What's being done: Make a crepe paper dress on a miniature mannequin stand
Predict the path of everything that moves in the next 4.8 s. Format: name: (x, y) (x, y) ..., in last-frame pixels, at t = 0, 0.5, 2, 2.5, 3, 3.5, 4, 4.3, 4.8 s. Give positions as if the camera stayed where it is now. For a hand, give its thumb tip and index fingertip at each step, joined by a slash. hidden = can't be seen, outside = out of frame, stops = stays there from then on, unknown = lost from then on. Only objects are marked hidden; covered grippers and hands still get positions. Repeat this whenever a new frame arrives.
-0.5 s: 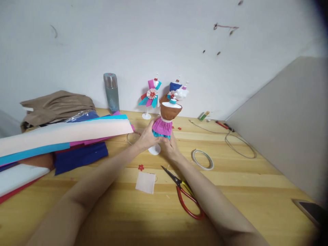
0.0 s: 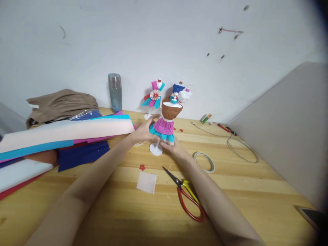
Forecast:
long pale pink crepe paper sheet: (69, 132) (69, 132) (69, 132) (69, 132) (69, 132) (64, 134) (57, 129) (58, 127) (62, 130)
turquoise crepe paper sheet: (59, 144) (59, 144) (59, 144) (59, 144) (59, 144) (59, 144) (46, 148) (107, 100) (108, 104)
magenta crepe paper sheet: (84, 141) (84, 141) (84, 141) (84, 141) (84, 141) (84, 141) (85, 135) (83, 140) (78, 163)
left hand: (163, 141)/(160, 116) (136, 131)/(140, 119) (125, 112)/(127, 112) (106, 100)/(111, 106) (103, 125)/(105, 122) (102, 128)/(101, 120) (85, 110)/(85, 105) (82, 109)/(83, 106) (84, 111)/(87, 108)

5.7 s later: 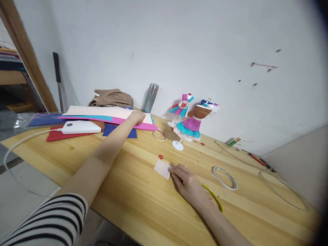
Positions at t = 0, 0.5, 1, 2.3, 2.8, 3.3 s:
long pale pink crepe paper sheet: (107, 112) (106, 112) (107, 113) (148, 171) (140, 189) (148, 168)
left hand: (140, 122)/(141, 120) (130, 114)/(128, 111) (131, 115)/(129, 111) (161, 189)/(165, 190) (151, 191)/(160, 185) (162, 170)/(162, 171)
right hand: (174, 172)/(167, 172) (173, 172)/(168, 172) (173, 172)/(167, 172) (201, 192)/(194, 182) (203, 194)/(212, 198) (199, 187)/(206, 189)

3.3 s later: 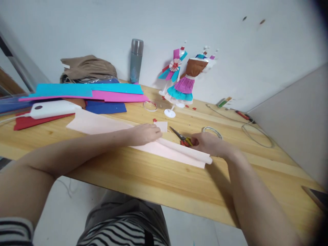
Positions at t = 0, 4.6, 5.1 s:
long pale pink crepe paper sheet: (138, 139) (133, 127) (136, 131)
scissors with red and yellow handles: (184, 140) (217, 121) (204, 127)
left hand: (154, 139)/(154, 140) (140, 113)/(134, 116) (138, 119)/(132, 121)
right hand: (189, 146)/(195, 147) (213, 126)/(210, 127) unknown

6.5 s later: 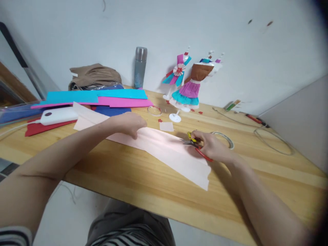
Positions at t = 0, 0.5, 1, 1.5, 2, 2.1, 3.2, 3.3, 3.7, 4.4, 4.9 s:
long pale pink crepe paper sheet: (141, 138) (148, 123) (147, 131) (149, 135) (150, 132) (149, 132) (146, 131) (146, 131) (145, 130) (145, 121) (145, 118)
scissors with red and yellow handles: (194, 142) (177, 149) (172, 148) (172, 147) (187, 136) (190, 133) hidden hidden (161, 139) (159, 130) (174, 127)
left hand: (134, 137)/(137, 133) (144, 105)/(148, 110) (137, 107)/(137, 105) (148, 131)/(151, 124) (154, 135)/(154, 138) (155, 137)/(153, 140) (145, 142)/(142, 148) (145, 142)/(142, 147) (142, 127)/(137, 130) (138, 117)/(136, 108) (134, 123)/(141, 120)
right hand: (192, 148)/(198, 145) (173, 157)/(181, 154) (172, 153)/(177, 153) (169, 151)/(175, 151) (177, 140)/(181, 144) (183, 137)/(182, 143) unknown

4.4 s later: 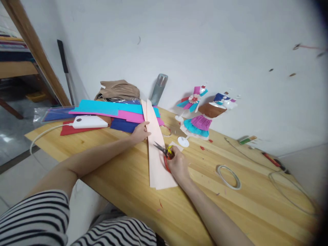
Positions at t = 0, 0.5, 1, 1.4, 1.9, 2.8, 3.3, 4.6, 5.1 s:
scissors with red and yellow handles: (167, 152) (180, 153) (188, 164) (195, 169) (191, 174) (196, 165) (200, 174) (199, 170) (193, 169)
left hand: (149, 134)/(149, 124) (145, 138)/(152, 137) unknown
right hand: (166, 154)/(169, 156) (172, 153)/(176, 158) (180, 166)/(174, 170) (188, 171)/(176, 167) (187, 175)/(175, 181) (183, 172)/(187, 169) (195, 164)/(175, 181) (190, 174)/(193, 168) (181, 176)/(178, 170)

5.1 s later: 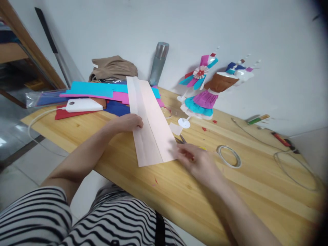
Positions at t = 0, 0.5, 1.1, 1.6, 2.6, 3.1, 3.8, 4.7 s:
dark blue crepe paper piece: (118, 109) (118, 109) (118, 109) (118, 109) (117, 116) (114, 116) stops
left hand: (132, 126)/(136, 132) (130, 125)/(133, 129) (139, 124)/(141, 128) (133, 104)/(131, 105) (144, 114)/(141, 112) (145, 117)/(145, 117) (137, 118)/(138, 109) (143, 131)/(137, 115)
right hand: (177, 155)/(175, 150) (139, 156)/(134, 150) (151, 153)/(142, 152) (154, 150)/(155, 150) (159, 154)/(153, 145) (152, 150)/(153, 149) (152, 153)/(148, 150) (151, 153)/(147, 154)

